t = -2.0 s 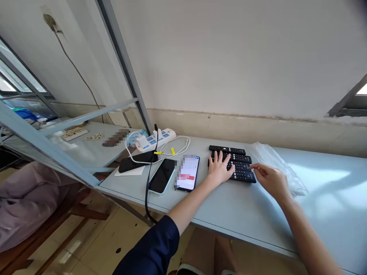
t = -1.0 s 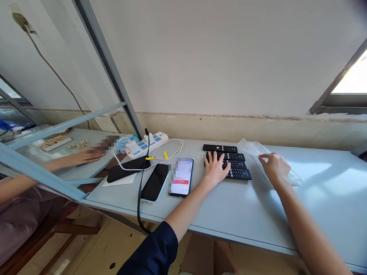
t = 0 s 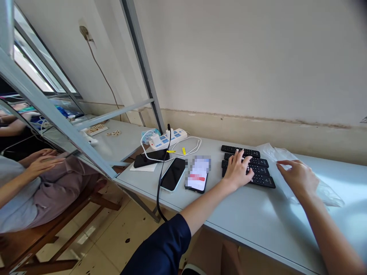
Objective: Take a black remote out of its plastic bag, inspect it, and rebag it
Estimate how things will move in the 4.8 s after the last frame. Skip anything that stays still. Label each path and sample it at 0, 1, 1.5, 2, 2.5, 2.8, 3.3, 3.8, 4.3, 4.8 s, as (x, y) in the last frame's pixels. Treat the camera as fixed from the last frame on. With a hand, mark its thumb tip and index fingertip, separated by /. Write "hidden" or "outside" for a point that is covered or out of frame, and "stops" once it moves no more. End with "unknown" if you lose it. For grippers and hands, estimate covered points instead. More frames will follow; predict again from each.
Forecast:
black remote control: (255, 180) (255, 180) (255, 180) (251, 180) (285, 166) (296, 164) (283, 151) (286, 147) stops
clear plastic sleeve bag: (283, 164) (247, 161) (247, 164) (245, 159) (241, 155) (244, 161) (247, 159) (249, 160) (249, 159) (244, 157)
left hand: (249, 169)/(251, 158) (241, 159)/(252, 156) (241, 159)/(247, 162) (233, 155)/(246, 151) (240, 151)/(239, 148) (238, 155)/(247, 154) (240, 153)/(242, 157) (239, 153)/(247, 155) (240, 154)/(243, 158) (239, 152)/(247, 149)
right hand: (275, 163)/(274, 164) (264, 167)/(269, 176) (263, 178)/(265, 177) (255, 180)/(262, 180) (287, 147)/(293, 158) (303, 145)/(302, 150) (283, 159)/(268, 157) (285, 158)/(274, 166) (297, 156)/(280, 167) (297, 156)/(277, 167)

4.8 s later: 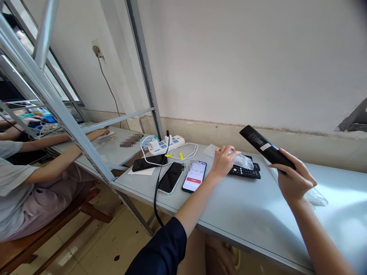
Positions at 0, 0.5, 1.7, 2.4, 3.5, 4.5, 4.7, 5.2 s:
black remote control: (268, 150) (268, 149) (288, 150) (282, 162) (256, 166) (256, 161) (256, 160) (244, 161)
clear plastic sleeve bag: (235, 158) (237, 160) (236, 161) (231, 157) (237, 167) (238, 161) (238, 161) (241, 161)
left hand: (233, 156)/(239, 154) (230, 157)/(237, 156) (235, 159)/(236, 158) (228, 156)/(237, 153) (239, 168)/(240, 163) (237, 166)/(235, 156) (240, 165)/(235, 157) (243, 165)/(240, 155)
right hand: (280, 157)/(265, 168) (281, 159)/(268, 166) (301, 152)/(311, 158) (310, 157)/(307, 162) (257, 159)/(260, 160) (270, 151)/(264, 156) (281, 150)/(265, 154) (261, 154)/(249, 153)

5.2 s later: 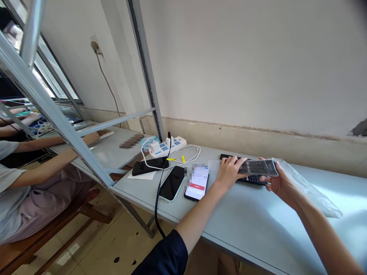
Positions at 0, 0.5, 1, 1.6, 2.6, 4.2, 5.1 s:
black remote control: (250, 167) (245, 173) (242, 175) (241, 177) (243, 181) hidden (249, 202)
clear plastic sleeve bag: (248, 167) (251, 175) (251, 176) (252, 177) (262, 189) hidden (262, 205)
left hand: (250, 171)/(246, 160) (252, 179)/(254, 169) (250, 179)/(253, 169) (258, 185)/(251, 176) (270, 192)/(273, 186) (245, 174)/(243, 161) (241, 170)/(246, 168)
right hand: (271, 161)/(256, 159) (259, 174)/(253, 170) (254, 172)/(255, 172) (270, 162)/(258, 165) unknown

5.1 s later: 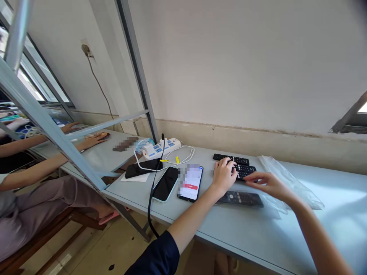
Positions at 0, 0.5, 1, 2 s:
clear plastic sleeve bag: (285, 177) (283, 179) (284, 170) (268, 162)
left hand: (233, 169)/(237, 166) (237, 169)/(241, 168) (238, 170)/(243, 170) (239, 170)/(245, 159)
right hand: (247, 183)/(244, 181) (274, 179)/(278, 183) (289, 166)/(287, 169) (271, 162)/(272, 158)

